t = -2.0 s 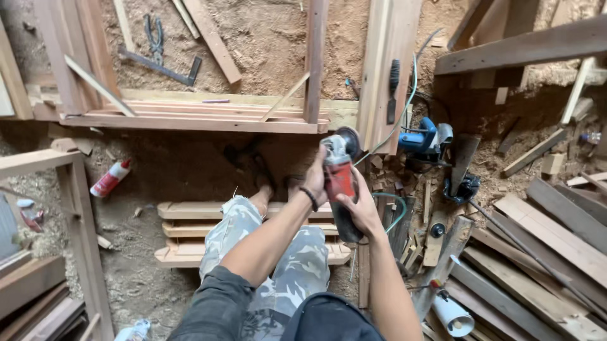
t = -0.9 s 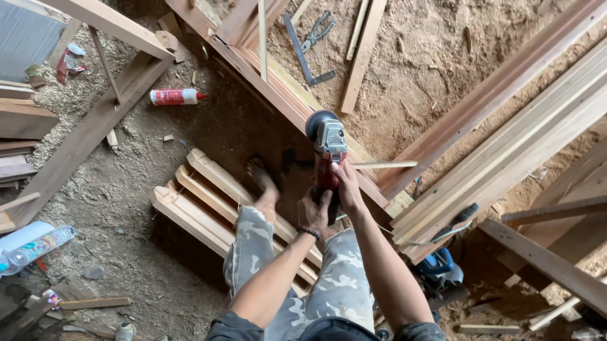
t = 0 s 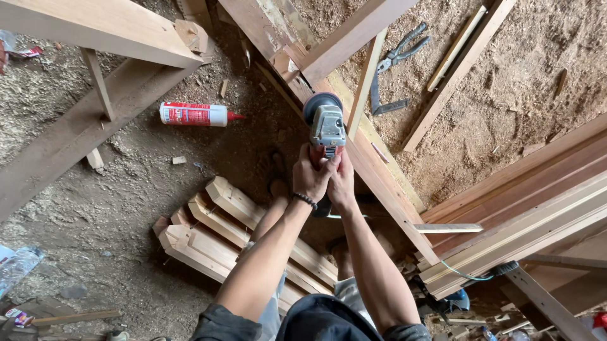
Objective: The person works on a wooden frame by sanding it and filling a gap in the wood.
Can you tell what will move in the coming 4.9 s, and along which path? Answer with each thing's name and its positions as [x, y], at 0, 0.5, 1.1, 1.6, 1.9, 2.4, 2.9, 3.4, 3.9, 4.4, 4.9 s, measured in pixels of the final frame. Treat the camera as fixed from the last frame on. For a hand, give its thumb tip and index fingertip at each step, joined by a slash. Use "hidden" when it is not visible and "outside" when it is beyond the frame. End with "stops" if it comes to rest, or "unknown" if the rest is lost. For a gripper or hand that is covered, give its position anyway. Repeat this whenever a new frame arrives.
red and silver angle grinder with sanding disc: [326, 144] [316, 130] [312, 120] [329, 140] [312, 119] [312, 122] [363, 74] [315, 127] [349, 195] [377, 232] [398, 262]
left hand: [340, 157]/[318, 150] [325, 139]/[309, 136] [320, 130]/[305, 131] [336, 155]/[318, 154] [319, 130]/[304, 128] [318, 132]/[306, 128] [378, 83]/[355, 84] [321, 138]/[309, 130] [357, 204]/[342, 199] [382, 244]/[366, 231] [403, 275]/[386, 256]
right hand: [322, 158]/[322, 150] [310, 143]/[315, 140] [306, 134]/[312, 131] [321, 155]/[326, 153] [311, 133]/[315, 128] [314, 133]/[317, 127] [361, 89]/[359, 90] [316, 142]/[321, 126] [345, 205]/[347, 198] [374, 241]/[375, 231] [397, 270]/[398, 262]

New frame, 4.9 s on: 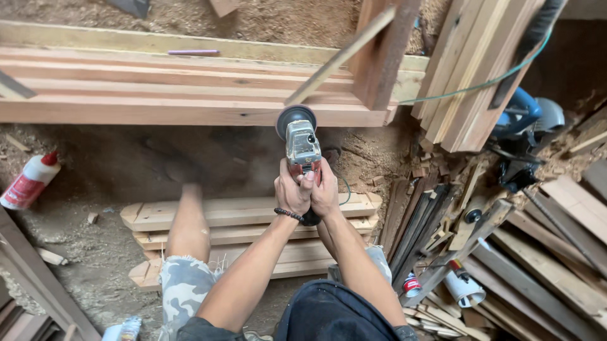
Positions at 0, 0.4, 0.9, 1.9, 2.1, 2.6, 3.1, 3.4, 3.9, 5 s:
red and silver angle grinder with sanding disc: [303, 159] [366, 158] [351, 157] [354, 158] [326, 159] [278, 161] [368, 161] [378, 162] [376, 159] [281, 157]
left hand: [311, 172]/[296, 161] [381, 173]/[356, 162] [365, 172]/[341, 163] [369, 172]/[345, 162] [336, 172]/[317, 163] [287, 173]/[273, 160] [381, 176]/[354, 164] [392, 178]/[364, 167] [389, 174]/[363, 161] [287, 170]/[274, 157]
right hand: [299, 173]/[305, 159] [361, 170]/[363, 167] [350, 172]/[354, 159] [348, 170]/[354, 162] [328, 168]/[331, 154] [285, 175]/[291, 154] [369, 169]/[366, 161] [377, 172]/[375, 165] [372, 169]/[374, 164] [285, 170]/[291, 150]

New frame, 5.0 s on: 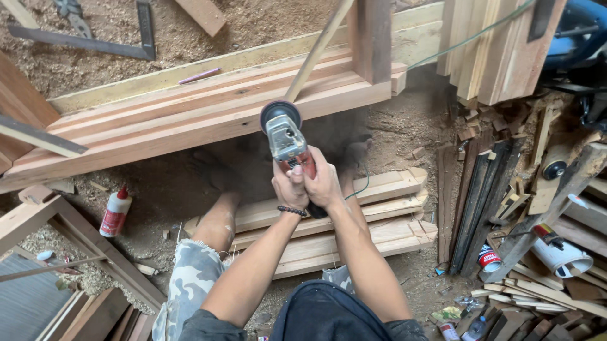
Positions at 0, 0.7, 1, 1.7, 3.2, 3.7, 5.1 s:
red and silver angle grinder with sanding disc: [290, 154] [387, 132] [368, 132] [381, 63] [325, 150] [297, 152] [266, 161]
left hand: [299, 165]/[288, 154] [400, 146]/[374, 137] [382, 145]/[357, 139] [401, 72]/[366, 76] [337, 162]/[317, 152] [306, 165]/[292, 156] [275, 171]/[269, 162]
right hand: [294, 166]/[298, 145] [385, 141]/[386, 135] [374, 144]/[373, 136] [377, 73]/[382, 66] [331, 163]/[337, 147] [306, 168]/[310, 149] [271, 173]/[278, 153]

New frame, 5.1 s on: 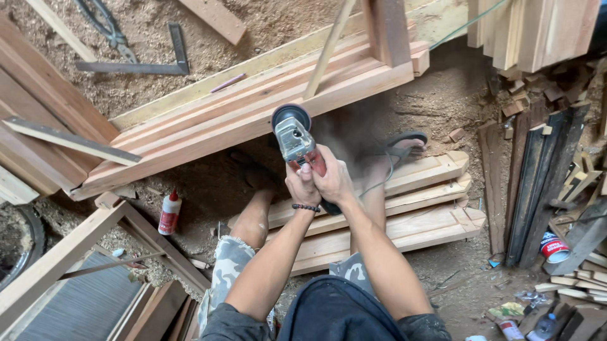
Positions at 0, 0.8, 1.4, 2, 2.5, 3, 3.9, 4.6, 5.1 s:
red and silver angle grinder with sanding disc: [299, 154] [385, 128] [408, 89] [386, 38] [397, 114] [406, 122] [286, 168] [334, 145] [414, 122]
left hand: [308, 163]/[302, 156] [399, 138]/[377, 135] [429, 99]/[398, 102] [396, 51]/[368, 50] [409, 126]/[383, 123] [418, 136]/[393, 130] [292, 177]/[289, 169] [346, 158]/[332, 149] [432, 135]/[404, 131]
right hand: [304, 165]/[310, 146] [392, 137]/[393, 124] [413, 100]/[412, 91] [394, 55]/[394, 45] [402, 124]/[401, 118] [408, 135]/[408, 127] [284, 178]/[289, 159] [340, 154]/[342, 137] [420, 133]/[416, 122]

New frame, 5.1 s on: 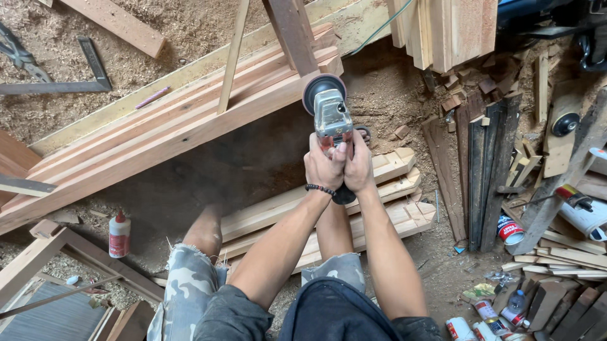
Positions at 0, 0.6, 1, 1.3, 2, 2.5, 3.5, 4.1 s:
red and silver angle grinder with sanding disc: [333, 131] [316, 136] [316, 132] [317, 137] [237, 168] [149, 204] [118, 207] [236, 175]
left hand: [346, 144]/[328, 140] [328, 147]/[313, 144] [328, 143]/[312, 139] [328, 149]/[314, 142] [246, 178]/[243, 166] [157, 209]/[165, 194] [124, 215]/[136, 199] [250, 187]/[242, 172]
right hand: [338, 142]/[337, 130] [320, 146]/[323, 128] [322, 143]/[322, 126] [325, 147]/[325, 128] [236, 184]/[237, 159] [139, 218]/[143, 195] [108, 224]/[118, 199] [234, 190]/[237, 166]

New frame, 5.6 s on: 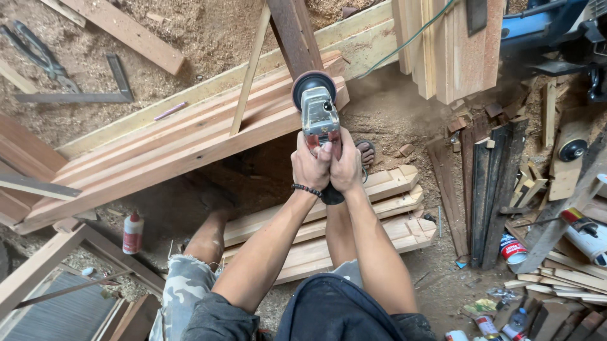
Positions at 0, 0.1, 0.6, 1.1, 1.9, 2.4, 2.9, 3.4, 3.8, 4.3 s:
red and silver angle grinder with sanding disc: [321, 128] [315, 115] [311, 139] [409, 201] [486, 160] [449, 129] [443, 126] [441, 126] [444, 127] [439, 129]
left hand: [330, 143]/[315, 140] [327, 128]/[311, 127] [322, 153]/[305, 151] [417, 218]/[392, 198] [439, 170]/[426, 157] [418, 155]/[418, 143] [390, 143]/[388, 130] [397, 138]/[393, 125] [396, 135]/[392, 121] [395, 127]/[391, 112]
right hand: [324, 140]/[327, 126] [319, 126]/[322, 113] [318, 150]/[320, 137] [406, 217]/[409, 196] [451, 157]/[478, 159] [422, 136]/[447, 131] [412, 132]/[441, 126] [407, 133]/[437, 129] [412, 133]/[439, 133] [419, 99]/[413, 100]

